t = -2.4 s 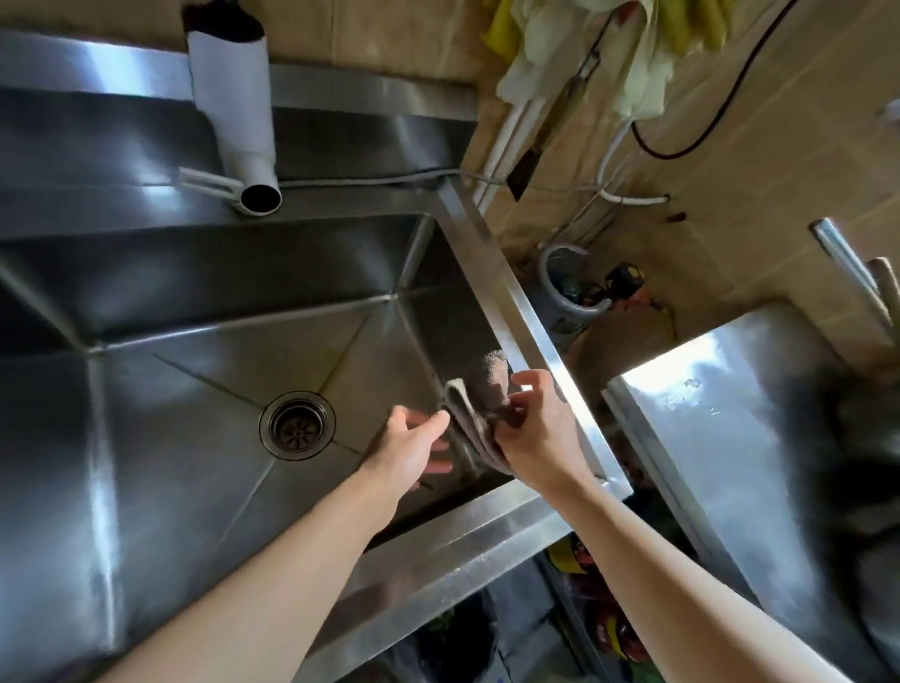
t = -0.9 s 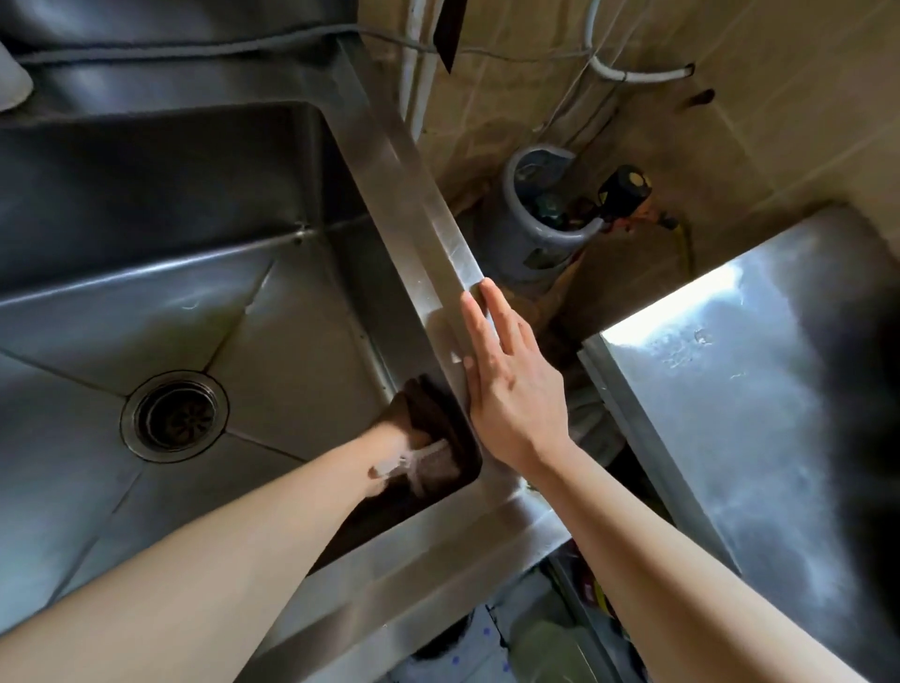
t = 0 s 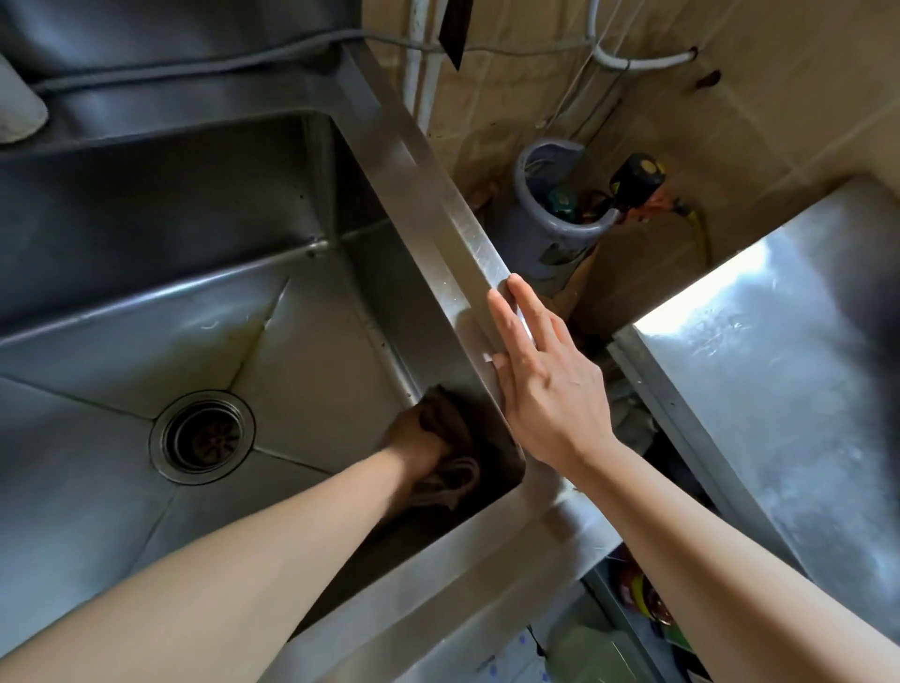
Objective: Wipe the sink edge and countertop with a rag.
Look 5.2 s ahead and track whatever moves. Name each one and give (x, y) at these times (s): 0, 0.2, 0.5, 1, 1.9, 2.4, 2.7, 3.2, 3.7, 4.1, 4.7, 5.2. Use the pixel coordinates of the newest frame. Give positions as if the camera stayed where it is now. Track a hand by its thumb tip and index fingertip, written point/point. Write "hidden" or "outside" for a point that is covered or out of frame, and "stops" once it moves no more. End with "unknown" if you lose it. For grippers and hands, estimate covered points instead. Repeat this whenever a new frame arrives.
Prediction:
gray-brown rag: (447, 453) (470, 441) (440, 412) (429, 401) (408, 386) (407, 299) (387, 348) (377, 279) (370, 329) (368, 257) (353, 290) (338, 174)
left hand: (442, 433)/(443, 419) (461, 415)/(446, 369) (434, 380)/(431, 348) (425, 371)/(423, 343) (398, 351)/(390, 328) (404, 273)/(389, 240) (382, 311)/(368, 287) (377, 251)/(375, 233) (367, 286)/(350, 269) (359, 230)/(361, 196) (340, 268)/(324, 249) (326, 152)/(326, 125)
right hand: (494, 346)/(496, 289) (495, 346)/(491, 293) (470, 307)/(467, 255) (472, 317)/(467, 261) (474, 306)/(468, 256) (433, 257)/(425, 202) (417, 226)/(412, 174) (420, 233)/(410, 177) (420, 235)/(412, 177) (418, 222)/(409, 184) (365, 150)/(358, 115) (356, 154)/(360, 123)

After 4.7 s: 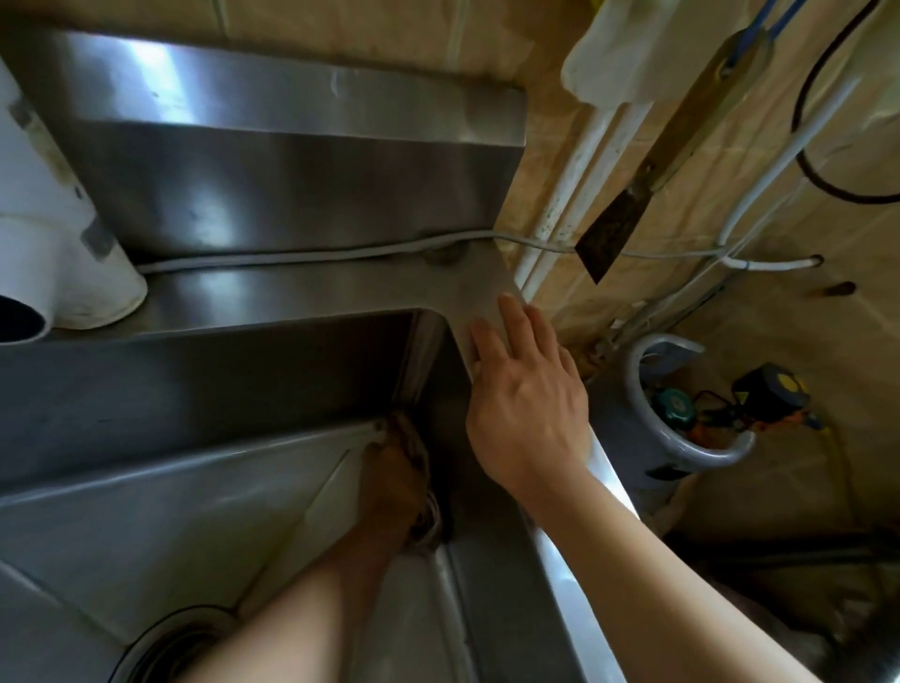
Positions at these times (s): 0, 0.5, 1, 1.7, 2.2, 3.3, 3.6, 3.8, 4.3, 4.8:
gray-brown rag: (419, 479) (440, 377) (424, 420) (387, 494) (277, 528) (227, 369) (357, 348) (254, 378) (372, 380) (257, 414)
left hand: (410, 453)/(395, 423) (432, 352)/(439, 324) (403, 410)/(406, 389) (378, 454)/(384, 432) (258, 508)/(244, 455) (31, 502)/(53, 359) (28, 491)/(61, 353) (27, 490)/(61, 355) (24, 492)/(57, 353) (35, 502)/(54, 355)
right hand: (484, 368)/(479, 321) (472, 369)/(479, 329) (487, 370)/(485, 324) (486, 371)/(483, 324) (261, 574)/(278, 426) (247, 364)/(270, 349) (370, 344)/(411, 322) (271, 381)/(319, 362) (374, 368)/(398, 364) (250, 411)/(259, 399)

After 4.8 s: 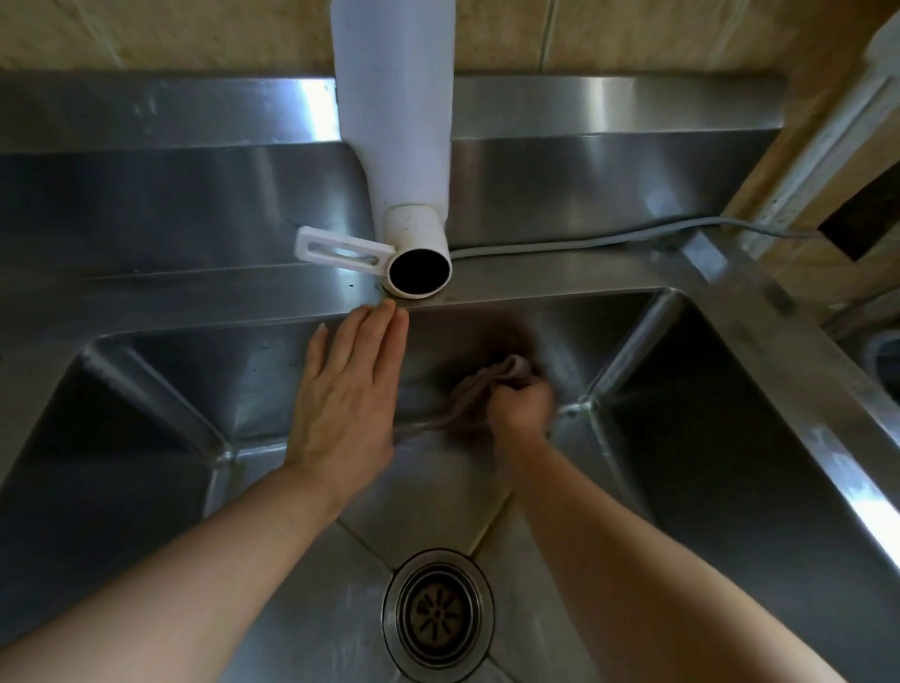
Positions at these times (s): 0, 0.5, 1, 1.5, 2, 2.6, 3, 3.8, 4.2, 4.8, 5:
gray-brown rag: (487, 389) (499, 414) (506, 427) (420, 433) (374, 382) (379, 436) (328, 394) (293, 434) (235, 381) (223, 406) (173, 380)
left hand: (366, 433)/(387, 321) (370, 407)/(392, 314) (371, 425)/(393, 319) (364, 413)/(394, 324) (215, 407)/(244, 289) (192, 437)/(214, 312) (190, 414)/(207, 295) (144, 408)/(133, 295) (76, 374)/(74, 301) (63, 374)/(69, 307) (35, 415)/(57, 345)
right hand: (484, 384)/(485, 376) (522, 378)/(513, 390) (522, 406)/(531, 409) (438, 409)/(473, 411) (390, 382)/(395, 376) (401, 414)/(402, 422) (341, 386)/(342, 378) (307, 428)/(301, 419) (253, 373)/(265, 372) (222, 407)/(237, 397) (177, 363)/(200, 364)

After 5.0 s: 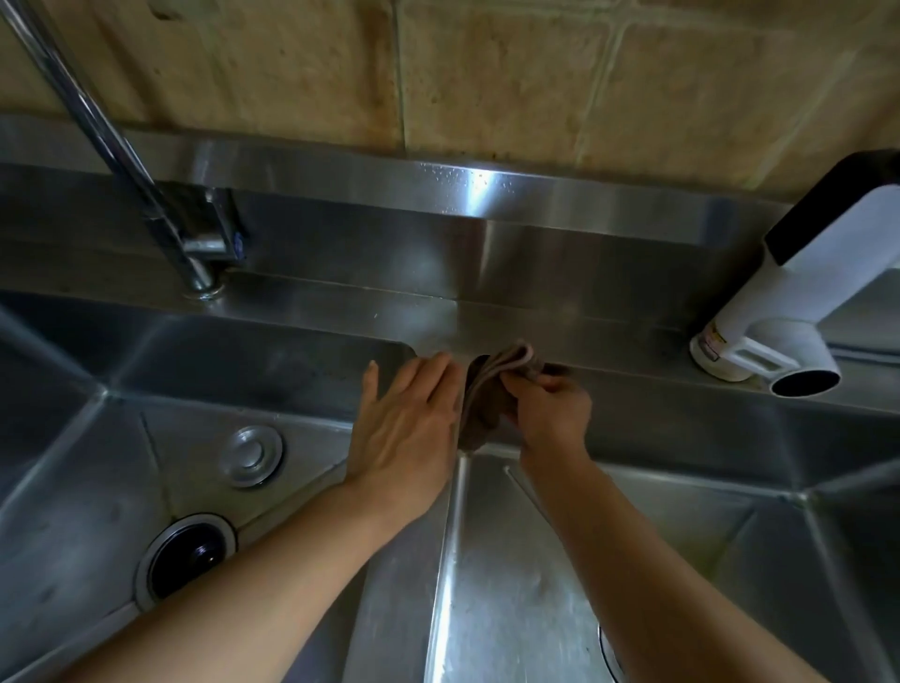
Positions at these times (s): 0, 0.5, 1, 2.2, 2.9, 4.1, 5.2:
gray-brown rag: (491, 390) (478, 443) (491, 394) (491, 419) (485, 448) (777, 501) (709, 531)
left hand: (450, 409)/(460, 356) (437, 429)/(450, 371) (449, 405)/(466, 347) (470, 413)/(460, 390) (459, 431)/(464, 357) (586, 431)/(612, 370) (593, 436)/(613, 368)
right hand: (499, 378)/(512, 382) (473, 434)/(478, 442) (500, 380)/(514, 385) (498, 405)/(518, 414) (474, 472)/(470, 446) (773, 520)/(768, 496) (700, 540)/(689, 511)

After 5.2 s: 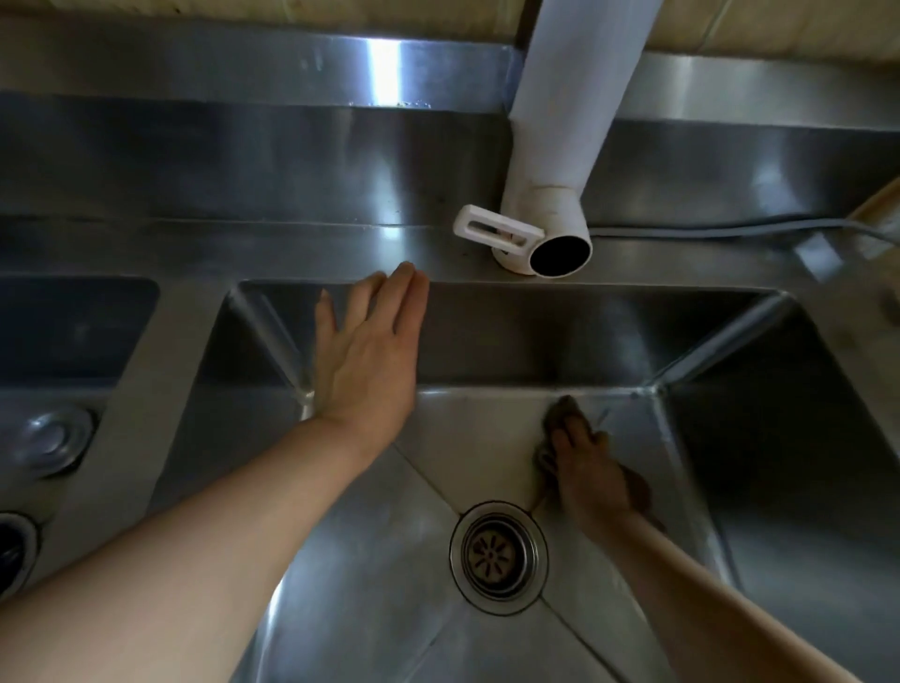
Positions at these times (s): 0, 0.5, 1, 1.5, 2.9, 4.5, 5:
gray-brown rag: (567, 439) (559, 422) (501, 459) (470, 407) (311, 488) outside outside
left hand: (383, 357)/(409, 279) (371, 364)/(385, 255) (365, 368)/(384, 263) (300, 359)/(292, 248) (190, 389)/(197, 340) outside/(125, 554) outside/(392, 643)
right hand: (556, 449)/(551, 424) (565, 420)/(558, 418) (473, 482)/(448, 456) (484, 425)/(467, 370) (313, 501)/(299, 471) outside outside

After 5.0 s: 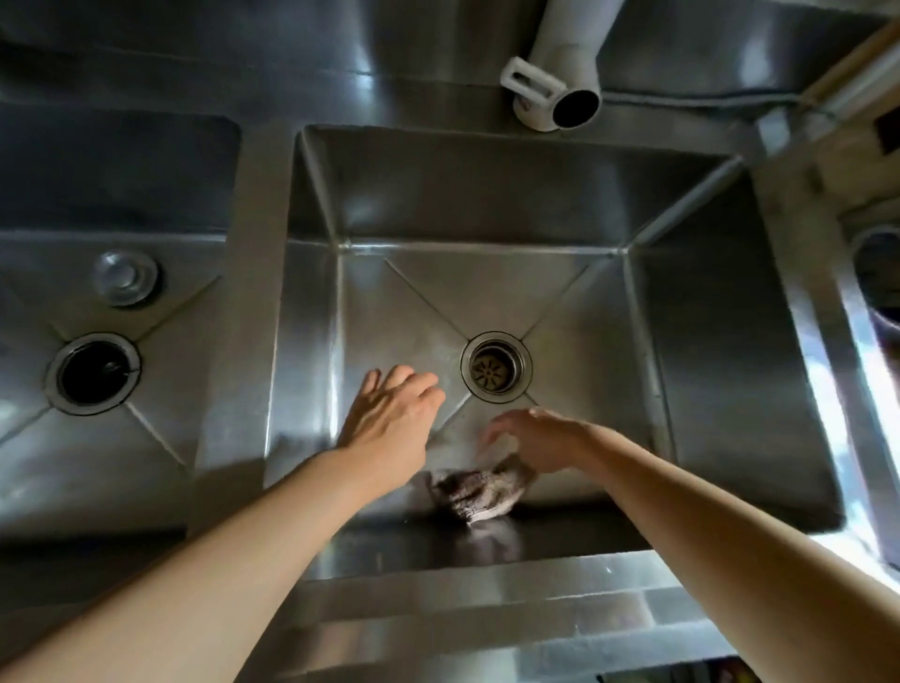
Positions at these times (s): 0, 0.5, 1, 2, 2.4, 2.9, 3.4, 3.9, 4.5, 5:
gray-brown rag: (481, 493) (508, 488) (544, 493) (690, 471) (676, 429) (660, 360) (642, 257) (653, 335) (606, 423) (563, 418)
left hand: (410, 418)/(443, 390) (478, 500)/(510, 463) (514, 511)/(534, 490) (689, 487)/(682, 467) (649, 423)/(665, 418) (657, 353)/(652, 345) (625, 267)/(621, 245) (640, 337)/(639, 329) (585, 420)/(604, 410) (543, 418)/(552, 398)
right hand: (517, 447)/(482, 432) (638, 436)/(619, 414) (723, 416)/(693, 387) (786, 391)/(842, 326) (778, 356)/(834, 290) (762, 329)/(816, 274) (752, 327)/(811, 275) (757, 319)/(816, 265) (766, 317)/(822, 265) (747, 326)/(814, 266)

